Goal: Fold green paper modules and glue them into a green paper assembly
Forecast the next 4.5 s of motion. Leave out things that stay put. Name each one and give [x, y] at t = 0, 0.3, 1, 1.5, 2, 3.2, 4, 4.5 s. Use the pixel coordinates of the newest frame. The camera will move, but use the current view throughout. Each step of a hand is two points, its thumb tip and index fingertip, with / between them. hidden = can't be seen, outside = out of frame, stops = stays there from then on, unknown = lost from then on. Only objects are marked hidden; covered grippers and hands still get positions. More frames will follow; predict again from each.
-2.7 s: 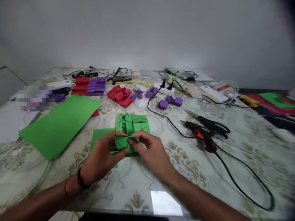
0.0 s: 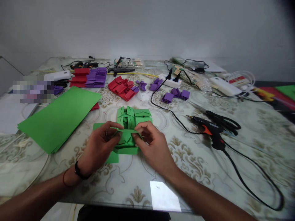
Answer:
green folded paper module: [127, 141] [128, 139] [135, 136] [135, 137] [132, 143] [128, 140] [129, 143] [127, 145]
left hand: [123, 135]/[123, 131] [127, 137]/[125, 131] [127, 142]/[124, 132] [128, 142]/[127, 133] [127, 137]/[123, 140] [128, 144]/[124, 146] [130, 140]/[127, 145] [127, 142]/[127, 146]
right hand: [132, 134]/[135, 132] [129, 135]/[134, 129] [127, 140]/[131, 130] [127, 142]/[132, 130] [126, 141]/[129, 132] [128, 137]/[131, 131] [135, 138]/[135, 132] [132, 136]/[133, 135]

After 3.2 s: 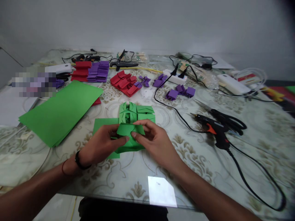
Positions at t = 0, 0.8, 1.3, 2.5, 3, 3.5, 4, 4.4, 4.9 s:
green folded paper module: [130, 136] [131, 139] [129, 141] [129, 141] [132, 145] [132, 131] [128, 138] [127, 141] [129, 146]
left hand: [130, 140]/[126, 142] [132, 136]/[129, 141] [129, 138]/[129, 142] [126, 127]/[125, 135] [131, 137]/[130, 139] [128, 131]/[122, 125] [131, 133]/[126, 140] [130, 132]/[112, 141] [133, 138]/[119, 146]
right hand: [131, 133]/[133, 127] [138, 134]/[137, 129] [135, 132]/[135, 132] [132, 132]/[135, 131] [131, 134]/[136, 136] [130, 139]/[130, 133] [130, 133]/[143, 144] [130, 132]/[144, 144] [131, 132]/[137, 145]

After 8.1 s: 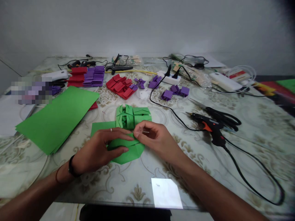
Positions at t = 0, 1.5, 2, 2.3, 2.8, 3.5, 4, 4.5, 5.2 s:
green folded paper module: [127, 149] [120, 145] [122, 155] [122, 153] [122, 148] [120, 138] [123, 152] [123, 152] [134, 153]
left hand: [128, 148]/[134, 140] [128, 144]/[123, 149] [130, 151]/[120, 157] [129, 147]/[118, 155] [128, 143]/[116, 151] [125, 138]/[120, 138] [126, 149]/[127, 146] [127, 149]/[126, 143] [138, 148]/[132, 152]
right hand: [132, 136]/[136, 135] [127, 137]/[141, 148] [128, 138]/[141, 152] [128, 138]/[134, 147] [127, 139]/[133, 146] [127, 138]/[135, 146] [129, 145]/[131, 150] [146, 153]/[150, 156] [138, 147]/[141, 150]

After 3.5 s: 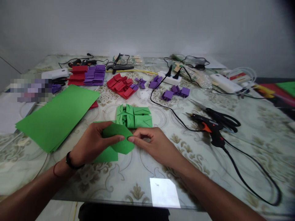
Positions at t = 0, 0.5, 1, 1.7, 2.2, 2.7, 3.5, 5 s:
green folded paper module: [120, 138] [123, 151] [123, 151] [134, 152] [138, 159] [138, 148] [139, 152] [135, 157]
left hand: [125, 137]/[120, 137] [127, 148]/[127, 145] [127, 148]/[126, 142] [138, 147]/[131, 151] [136, 146]/[133, 148] [127, 143]/[134, 146] [135, 146]/[136, 149] [133, 143]/[137, 144]
right hand: [127, 137]/[135, 146] [129, 144]/[131, 149] [146, 152]/[150, 155] [138, 146]/[141, 149] [137, 149]/[138, 148] [142, 142]/[137, 134] [133, 147]/[139, 149] [141, 142]/[139, 144]

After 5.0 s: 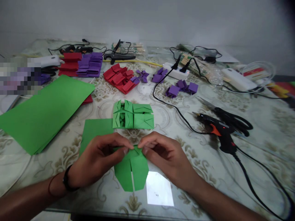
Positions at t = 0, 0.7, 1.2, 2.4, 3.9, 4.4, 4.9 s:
green folded paper module: [132, 167] [130, 162] [130, 161] [140, 160] [138, 161] [132, 160] [128, 158]
left hand: [130, 149]/[135, 151] [132, 149]/[133, 155] [132, 149]/[130, 154] [130, 151]/[133, 150] [132, 153]/[130, 163] [132, 149]/[137, 146] [133, 152]/[133, 149]
right hand: [139, 148]/[137, 150] [132, 147]/[133, 146] [130, 151]/[135, 154] [139, 148]/[133, 148] [133, 150]/[144, 160] [137, 147]/[139, 148] [137, 152]/[137, 151]

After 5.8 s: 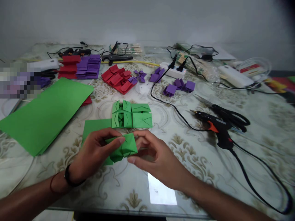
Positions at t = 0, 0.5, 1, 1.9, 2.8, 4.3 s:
green folded paper module: [122, 148] [133, 151] [132, 151] [131, 151] [130, 164] [130, 165]
black and orange hot glue gun: [216, 125] [216, 125] [216, 125] [221, 127] [236, 160] [162, 161]
left hand: [125, 138]/[123, 142] [127, 147]/[125, 143] [126, 152]/[131, 151] [124, 159]/[132, 155] [130, 163]/[137, 157] [134, 156]/[132, 160]
right hand: [127, 157]/[129, 137] [137, 143]/[137, 135] [139, 152]/[142, 154] [213, 129]/[221, 134] [196, 155]/[200, 157] [159, 162]/[160, 162]

